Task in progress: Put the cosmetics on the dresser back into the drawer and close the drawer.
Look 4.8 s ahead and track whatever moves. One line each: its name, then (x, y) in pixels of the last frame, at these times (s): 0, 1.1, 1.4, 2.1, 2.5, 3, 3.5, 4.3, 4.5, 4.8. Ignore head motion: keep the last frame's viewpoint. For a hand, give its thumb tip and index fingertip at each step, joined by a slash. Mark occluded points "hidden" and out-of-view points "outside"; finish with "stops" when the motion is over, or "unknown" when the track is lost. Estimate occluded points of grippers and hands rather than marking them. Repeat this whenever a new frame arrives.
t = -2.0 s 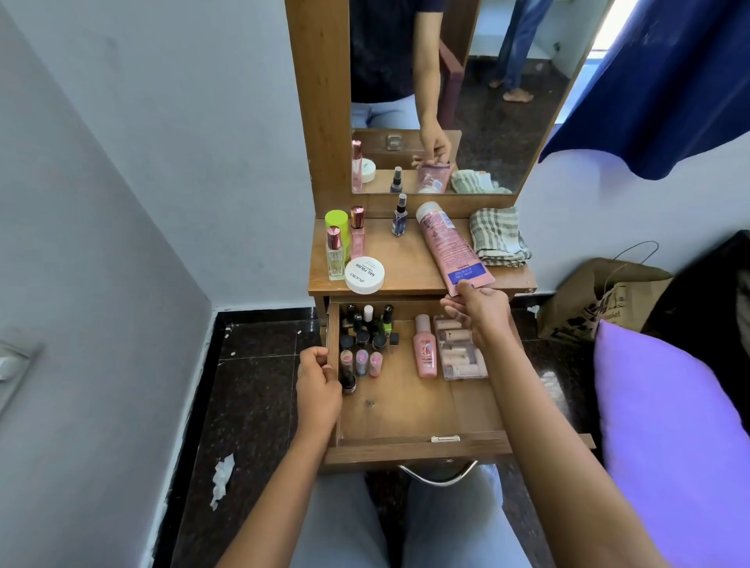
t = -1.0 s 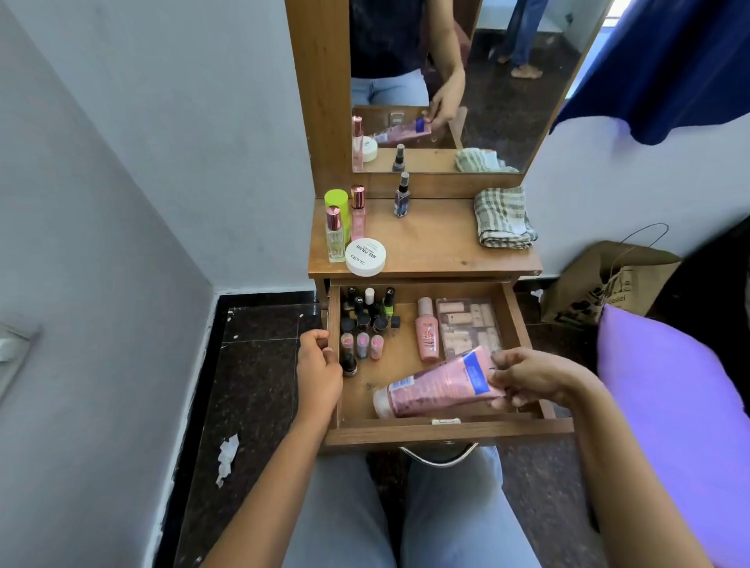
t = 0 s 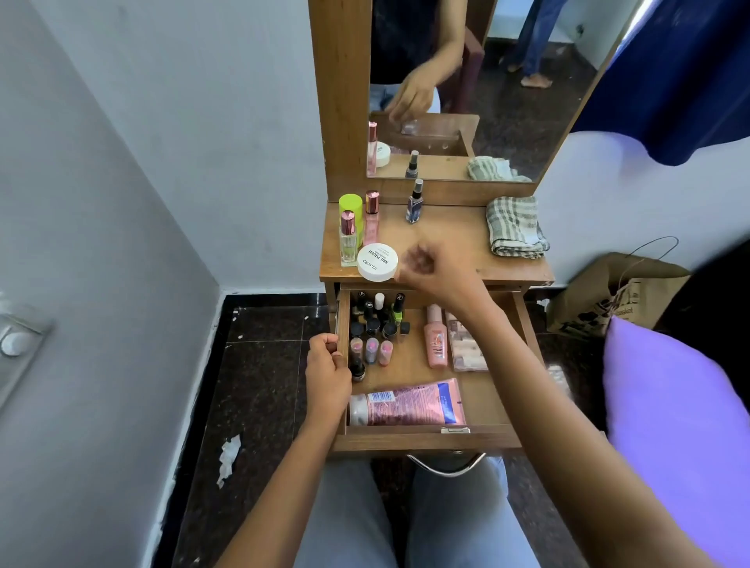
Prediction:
round white jar: (377, 261) (451, 320) (474, 325) hidden hidden hidden (473, 318) stops
pink perfume bottle: (371, 219) (371, 219) (371, 219) (371, 219) (371, 221) (421, 302) (408, 366) (384, 367) stops
right hand: (395, 277)/(403, 268) (430, 333)/(464, 312) (460, 338)/(491, 315) (399, 251)/(407, 218) (368, 237)/(368, 211) (410, 305)/(423, 293) (397, 372)/(416, 355) (393, 379)/(396, 367) stops

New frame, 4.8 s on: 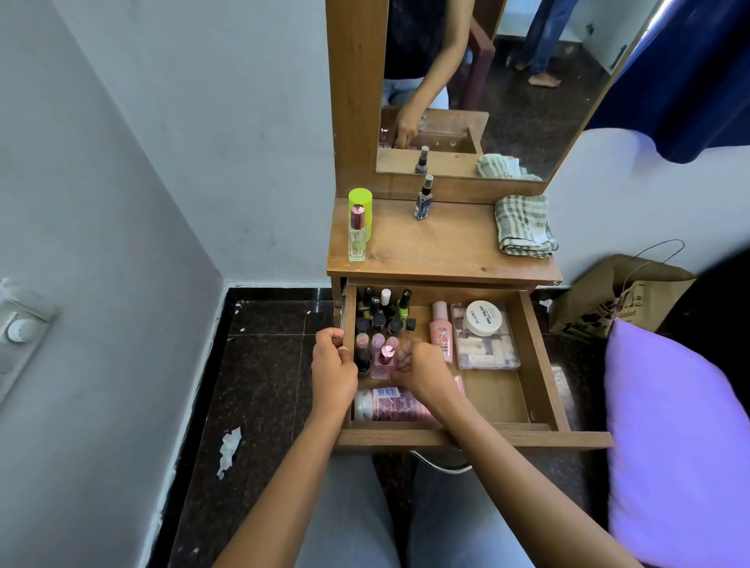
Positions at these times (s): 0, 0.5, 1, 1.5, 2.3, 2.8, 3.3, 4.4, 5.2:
clear perfume bottle with pink cap: (356, 234) (356, 234) (363, 233) (439, 320) (409, 361) stops
lime green bottle: (361, 206) (361, 206) (361, 206) (361, 206) (361, 206) (361, 206) (361, 206) (433, 331) (414, 338)
right hand: (395, 373)/(398, 365) (369, 252)/(384, 235) (347, 250)/(363, 236) (435, 340)/(426, 318) (419, 380)/(413, 363) (422, 374)/(416, 355) (361, 238)/(381, 202) (433, 348)/(430, 316) (420, 355)/(421, 327)

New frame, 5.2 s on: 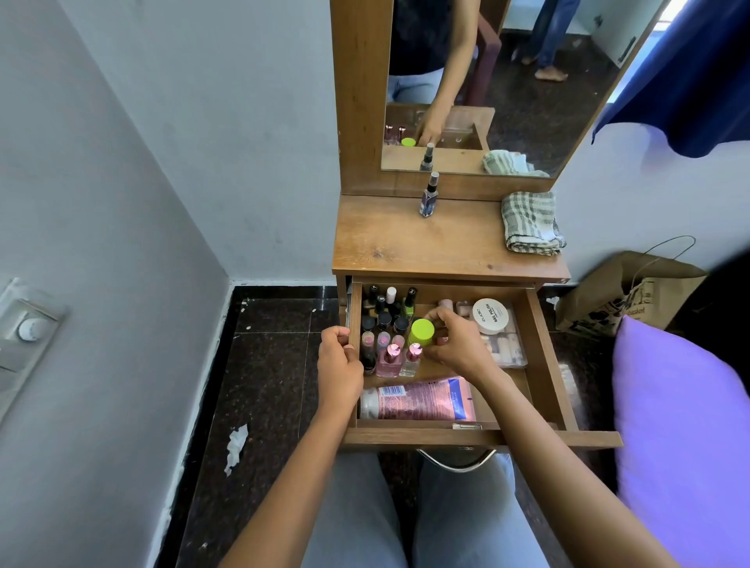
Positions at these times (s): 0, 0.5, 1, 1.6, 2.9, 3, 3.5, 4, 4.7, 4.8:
small dark blue spray bottle: (429, 196) (429, 196) (429, 195) (455, 296) (430, 366) (435, 364) (435, 364) (435, 364) hidden hidden
wooden drawer with metal handle: (451, 369) (451, 369) (451, 369) (451, 369) (451, 369) (451, 369) (455, 371) (454, 358) (449, 319) (449, 313)
left hand: (347, 348)/(346, 329) (347, 347)/(347, 330) (345, 349)/(347, 331) (345, 347)/(346, 330) (347, 346)/(346, 329) (347, 346)/(346, 329) (403, 418)/(360, 346) (394, 426)/(364, 326) (384, 315)/(373, 261) (383, 310)/(376, 259)
right hand: (426, 353)/(426, 325) (448, 303)/(442, 289) (422, 198)/(431, 188) (450, 302)/(453, 293) (441, 370)/(436, 358) (450, 358)/(451, 349) (475, 444)/(477, 393) (475, 420)/(482, 382) (459, 312)/(473, 281) (459, 304)/(470, 276)

